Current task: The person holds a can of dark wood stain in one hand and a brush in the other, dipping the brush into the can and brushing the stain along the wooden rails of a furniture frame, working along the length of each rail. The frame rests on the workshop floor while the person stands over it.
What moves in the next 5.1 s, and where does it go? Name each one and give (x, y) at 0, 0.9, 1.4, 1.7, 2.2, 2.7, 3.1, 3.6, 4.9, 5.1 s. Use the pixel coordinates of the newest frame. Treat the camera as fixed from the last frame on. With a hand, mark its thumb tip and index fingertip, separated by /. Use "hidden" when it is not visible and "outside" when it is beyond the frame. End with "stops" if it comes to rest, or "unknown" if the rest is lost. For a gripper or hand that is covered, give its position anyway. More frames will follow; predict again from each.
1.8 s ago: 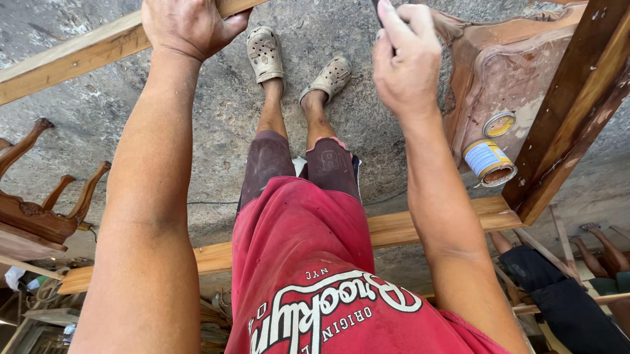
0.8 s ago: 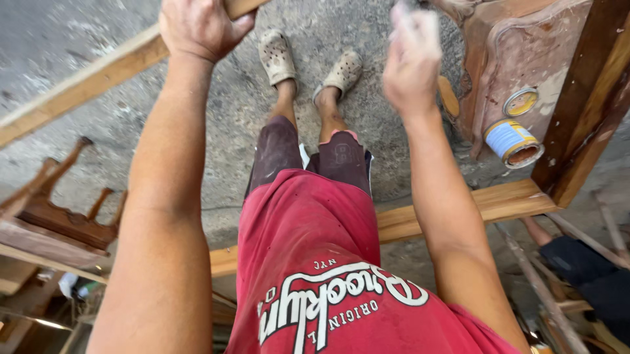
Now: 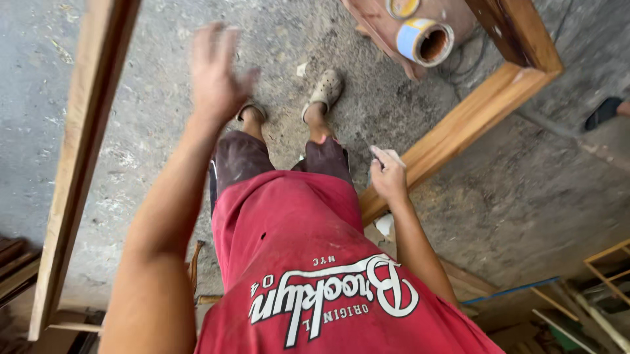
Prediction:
open yellow and blue tin can: (425, 42) (410, 87) (289, 151) (194, 200) (151, 252) (131, 285) (144, 270) (142, 285) (175, 266) (177, 235)
dark-handled metal knife: (376, 156) (459, 114) (305, 171) (234, 204) (217, 223) (198, 283) (201, 282) (166, 319) (190, 256) (194, 246)
left hand: (249, 72)/(233, 33) (390, 109)/(409, 57) (294, 160)/(284, 122) (219, 200)/(174, 180) (181, 242)/(115, 241) (161, 264)/(93, 286) (177, 253)/(138, 270) (178, 266)/(108, 283) (202, 249)/(143, 257) (203, 223)/(146, 222)
right hand: (375, 160)/(374, 149) (474, 122)/(470, 113) (334, 182)/(327, 172) (272, 220)/(253, 209) (245, 234)/(233, 219) (228, 294)/(202, 285) (216, 295)/(213, 275) (196, 331)/(183, 323) (203, 265)/(206, 265) (202, 250)/(201, 247)

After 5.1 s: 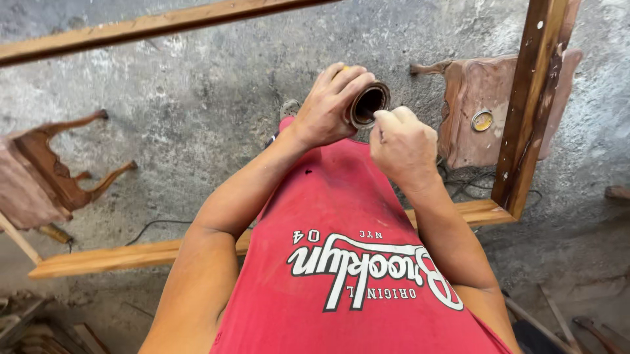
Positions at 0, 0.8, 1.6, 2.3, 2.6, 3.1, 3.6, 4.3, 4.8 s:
open yellow and blue tin can: (365, 102) (333, 86) outside outside outside outside outside outside outside
dark-handled metal knife: (373, 117) (356, 93) (342, 85) (351, 41) (349, 26) (342, 24) (341, 21) (348, 23) (332, 32)
left hand: (361, 115)/(371, 76) (341, 107)/(332, 59) (210, 15)/outside outside outside outside outside outside outside
right hand: (376, 123)/(377, 121) (372, 95)/(370, 92) (354, 103)/(353, 97) (351, 50)/(352, 38) (351, 41)/(353, 27) (345, 41)/(347, 23) (341, 39)/(344, 24) (347, 38)/(350, 18) (344, 51)/(343, 34)

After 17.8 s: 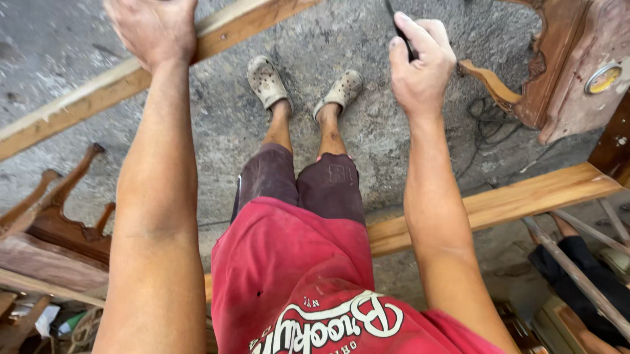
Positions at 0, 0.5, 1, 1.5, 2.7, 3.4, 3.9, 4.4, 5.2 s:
dark-handled metal knife: (398, 26) (411, 15) (392, 40) (409, 39) (447, 36) (464, 33) (441, 34) (412, 12) (439, 15)
right hand: (405, 37)/(406, 16) (402, 45)/(414, 12) (389, 66)/(396, 42) (415, 58)/(417, 47) (443, 22)/(432, 31) (451, 23)/(444, 39) (444, 20)/(436, 44) (428, 28)/(421, 4) (428, 26)/outside

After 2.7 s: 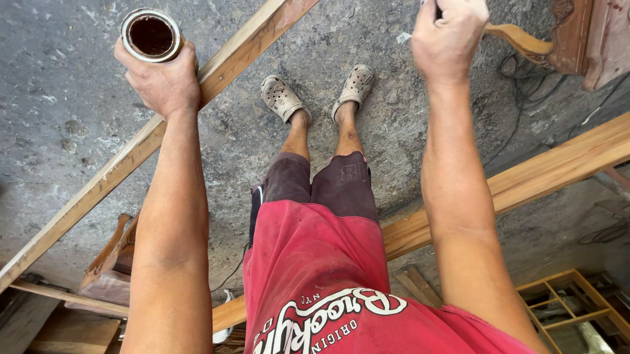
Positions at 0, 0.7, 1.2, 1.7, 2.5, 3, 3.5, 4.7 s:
dark-handled metal knife: (438, 10) (454, 2) (431, 10) outside outside (391, 6) outside outside
right hand: outside/(421, 9) outside/(434, 14) outside/(428, 21) (415, 8)/outside (412, 7)/outside (406, 7)/outside outside/(438, 7) outside

